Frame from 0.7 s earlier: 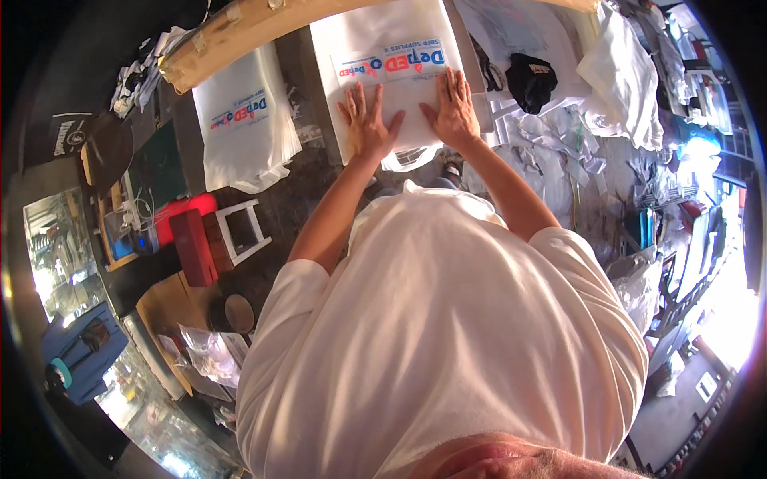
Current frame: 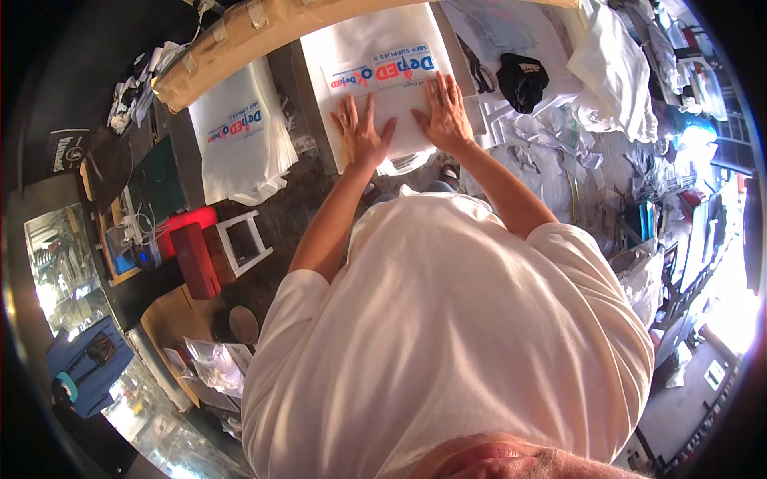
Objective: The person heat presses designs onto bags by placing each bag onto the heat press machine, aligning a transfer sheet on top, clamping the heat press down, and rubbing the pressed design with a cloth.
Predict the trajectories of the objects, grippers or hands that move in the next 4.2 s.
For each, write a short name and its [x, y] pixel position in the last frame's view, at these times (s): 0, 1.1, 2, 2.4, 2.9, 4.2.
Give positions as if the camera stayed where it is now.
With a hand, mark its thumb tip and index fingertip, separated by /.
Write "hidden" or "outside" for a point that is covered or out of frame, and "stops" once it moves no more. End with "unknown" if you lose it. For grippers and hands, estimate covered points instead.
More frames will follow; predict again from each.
heat press upper platen with taped edges and handle: [270, 24] [270, 24] [270, 24] [270, 24] [371, 2] [383, 77]
left hand: [395, 120]/[372, 92] [395, 120]/[371, 91] [384, 89]/[360, 75] [384, 89]/[366, 71] [440, 228]/[458, 183] [432, 130]/[418, 84]
right hand: [415, 110]/[431, 78] [415, 110]/[432, 78] [415, 109]/[430, 76] [575, 85]/[492, 20] outside [414, 149]/[404, 122]

